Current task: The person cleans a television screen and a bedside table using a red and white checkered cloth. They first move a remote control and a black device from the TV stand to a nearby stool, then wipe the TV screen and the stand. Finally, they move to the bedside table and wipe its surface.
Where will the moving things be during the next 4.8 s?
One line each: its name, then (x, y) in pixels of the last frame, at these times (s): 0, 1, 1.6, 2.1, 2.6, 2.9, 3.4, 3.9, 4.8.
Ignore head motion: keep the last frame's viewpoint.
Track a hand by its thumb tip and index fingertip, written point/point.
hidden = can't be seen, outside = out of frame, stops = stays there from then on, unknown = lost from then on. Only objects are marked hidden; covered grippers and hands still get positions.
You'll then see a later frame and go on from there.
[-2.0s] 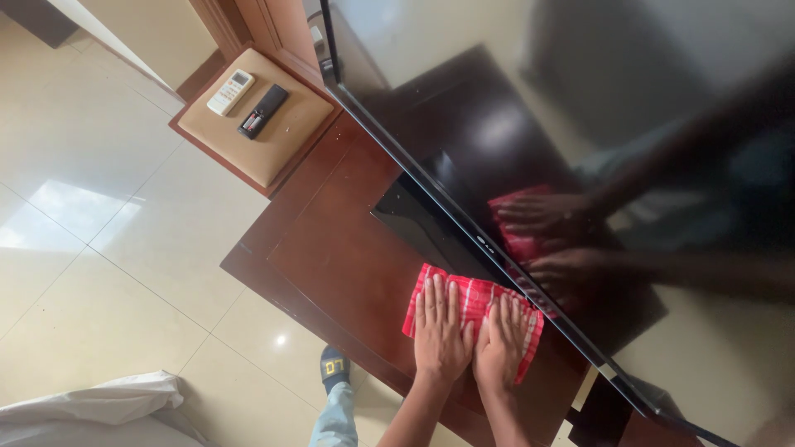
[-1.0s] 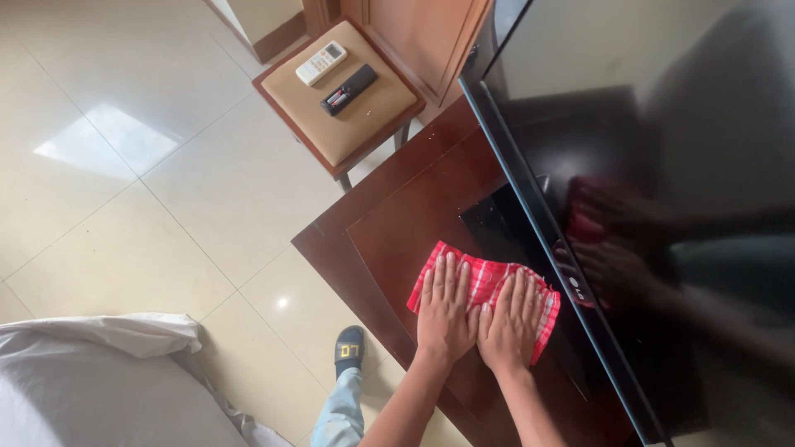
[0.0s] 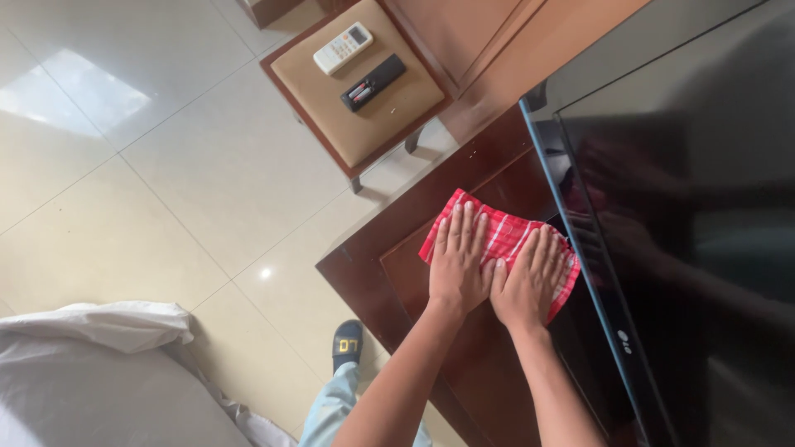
red and white checkered cloth: (499, 250) (508, 188) (522, 160) (523, 166) (471, 202) (424, 244) (383, 295) (393, 328) (453, 410)
left hand: (496, 260)/(481, 210) (512, 192)/(493, 150) (522, 162)/(525, 130) (523, 160)/(529, 135) (458, 200)/(471, 171) (413, 239)/(428, 205) (372, 292)/(381, 252) (381, 325)/(373, 281) (438, 411)/(435, 369)
right hand: (500, 260)/(543, 228) (513, 194)/(545, 166) (520, 164)/(544, 161) (525, 165)/(547, 156) (459, 203)/(502, 186) (411, 245)/(459, 228) (370, 306)/(409, 287) (387, 336)/(421, 321) (445, 413)/(483, 417)

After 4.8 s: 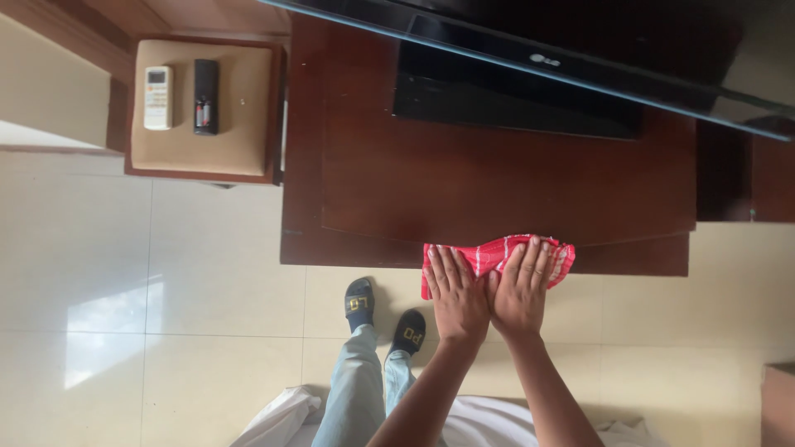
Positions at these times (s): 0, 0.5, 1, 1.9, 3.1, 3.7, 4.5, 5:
red and white checkered cloth: (496, 263) (530, 271) (565, 270) (627, 266) (605, 211) (519, 177) (428, 152) (464, 167)
left hand: (484, 276)/(452, 249) (514, 286)/(483, 252) (544, 295)/(519, 254) (597, 284)/(581, 248) (593, 227)/(558, 196) (507, 185)/(475, 151) (414, 155)/(382, 122) (449, 176)/(412, 146)
right hand: (493, 272)/(523, 245) (530, 276)/(558, 248) (567, 273)/(595, 247) (630, 271)/(656, 240) (594, 214)/(614, 178) (514, 174)/(548, 143) (429, 146)/(455, 117) (457, 174)/(477, 137)

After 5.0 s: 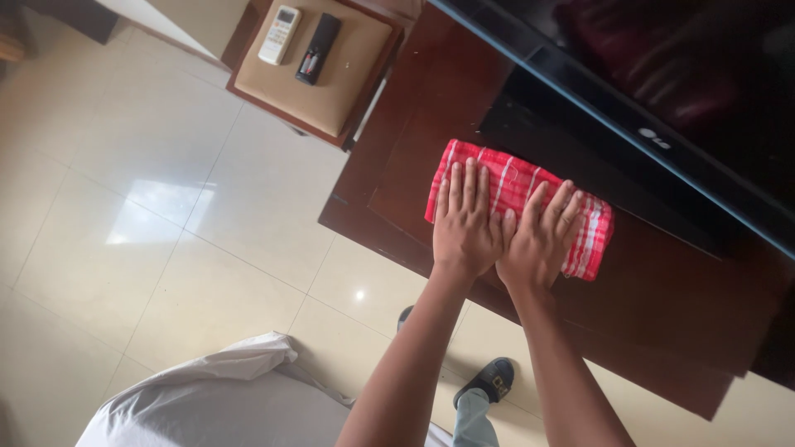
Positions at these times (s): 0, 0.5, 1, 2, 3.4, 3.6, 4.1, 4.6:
red and white checkered cloth: (519, 207) (582, 269) (616, 315) (609, 230) (302, 172) (299, 209) (294, 379) outside
left hand: (501, 210)/(478, 166) (562, 272)/(549, 224) (604, 318)/(594, 275) (638, 294)/(599, 235) (312, 239)/(276, 202) (320, 268)/(275, 236) (328, 414)/(285, 395) outside
right hand: (510, 212)/(546, 184) (569, 277)/(611, 252) (615, 325)/(629, 300) (614, 243)/(631, 210) (351, 164)/(341, 125) (349, 195)/(337, 157) (334, 375)/(309, 345) outside

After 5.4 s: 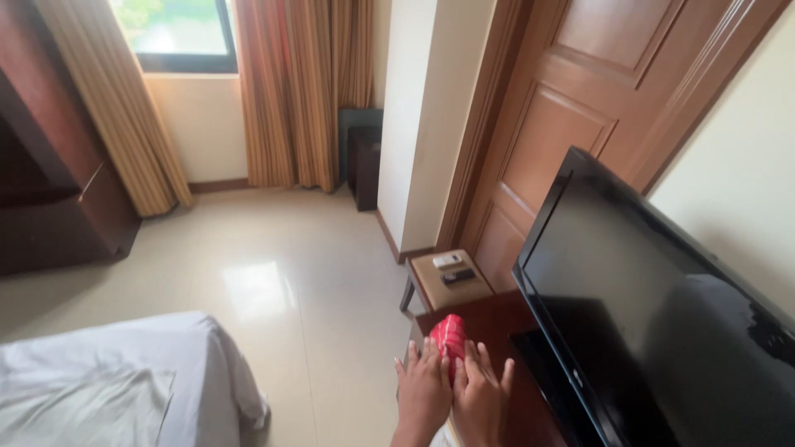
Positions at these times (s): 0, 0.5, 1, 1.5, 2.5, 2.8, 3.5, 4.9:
red and white checkered cloth: (447, 340) (508, 308) (582, 319) (576, 314) (750, 195) (710, 253) (709, 261) (782, 332)
left hand: (445, 361)/(435, 345) (504, 323)/(497, 309) (570, 327)/(569, 315) (561, 318)/(563, 313) (727, 214)/(742, 183) (694, 247)/(715, 232) (693, 246)/(704, 233) (763, 315)/(774, 297)
right hand: (459, 364)/(468, 345) (517, 327)/(529, 314) (582, 336)/(602, 334) (570, 327)/(592, 328) (737, 215)/(774, 192) (710, 242)/(733, 232) (702, 268)/(736, 256) (764, 339)/outside

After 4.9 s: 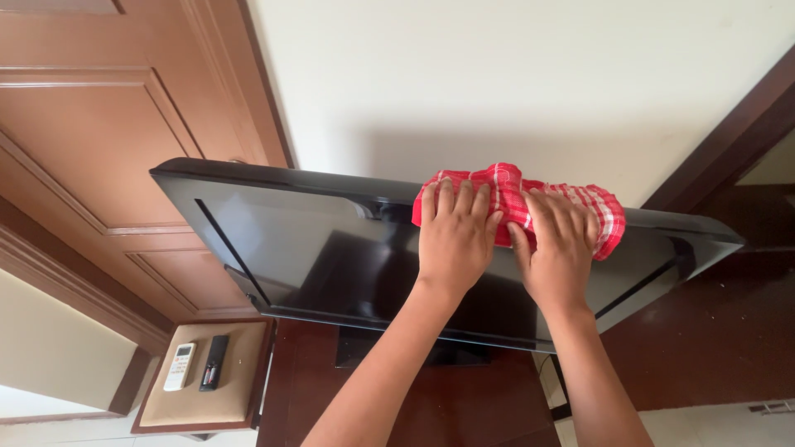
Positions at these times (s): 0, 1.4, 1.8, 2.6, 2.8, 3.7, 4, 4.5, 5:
red and white checkered cloth: (517, 212) (426, 202) (469, 207) (351, 193) (329, 193) (319, 193) (316, 192) (325, 192) (332, 244)
left hand: (498, 210)/(481, 183) (391, 210)/(385, 174) (443, 222)/(453, 172) (324, 211)/(326, 169) (302, 208)/(302, 166) (290, 204)/(293, 168) (290, 206)/(290, 168) (286, 214)/(291, 174) (306, 270)/(314, 236)
right hand: (510, 225)/(528, 193) (406, 220)/(413, 185) (454, 228)/(472, 193) (347, 208)/(353, 172) (326, 206)/(330, 170) (322, 210)/(323, 172) (319, 211)/(319, 171) (333, 214)/(335, 183) (334, 266)/(339, 242)

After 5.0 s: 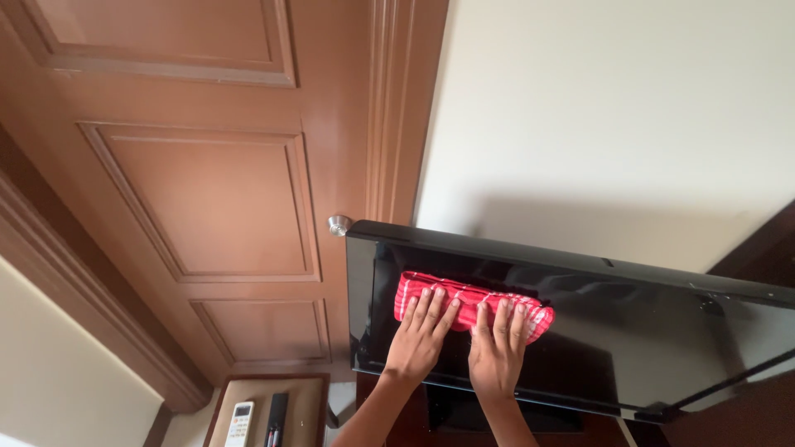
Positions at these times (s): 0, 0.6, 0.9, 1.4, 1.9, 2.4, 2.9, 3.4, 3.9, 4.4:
red and white checkered cloth: (472, 307) (484, 306) (491, 304) (493, 308) (494, 302) (491, 304) (487, 298) (487, 298) (471, 300) (455, 296)
left hand: (440, 332)/(456, 298) (450, 325)/(467, 291) (455, 323)/(473, 291) (457, 325)/(476, 294) (457, 318)/(474, 289) (456, 320)/(474, 292) (456, 314)/(468, 285) (455, 316)/(467, 286) (438, 316)/(449, 288) (427, 310)/(431, 281)
right hand: (474, 328)/(482, 305) (485, 321)/(495, 301) (494, 319)/(503, 300) (497, 321)/(506, 304) (497, 316)/(505, 298) (492, 319)/(502, 301) (490, 312)/(498, 294) (488, 311)/(497, 292) (470, 315)/(478, 297) (456, 310)/(462, 290)

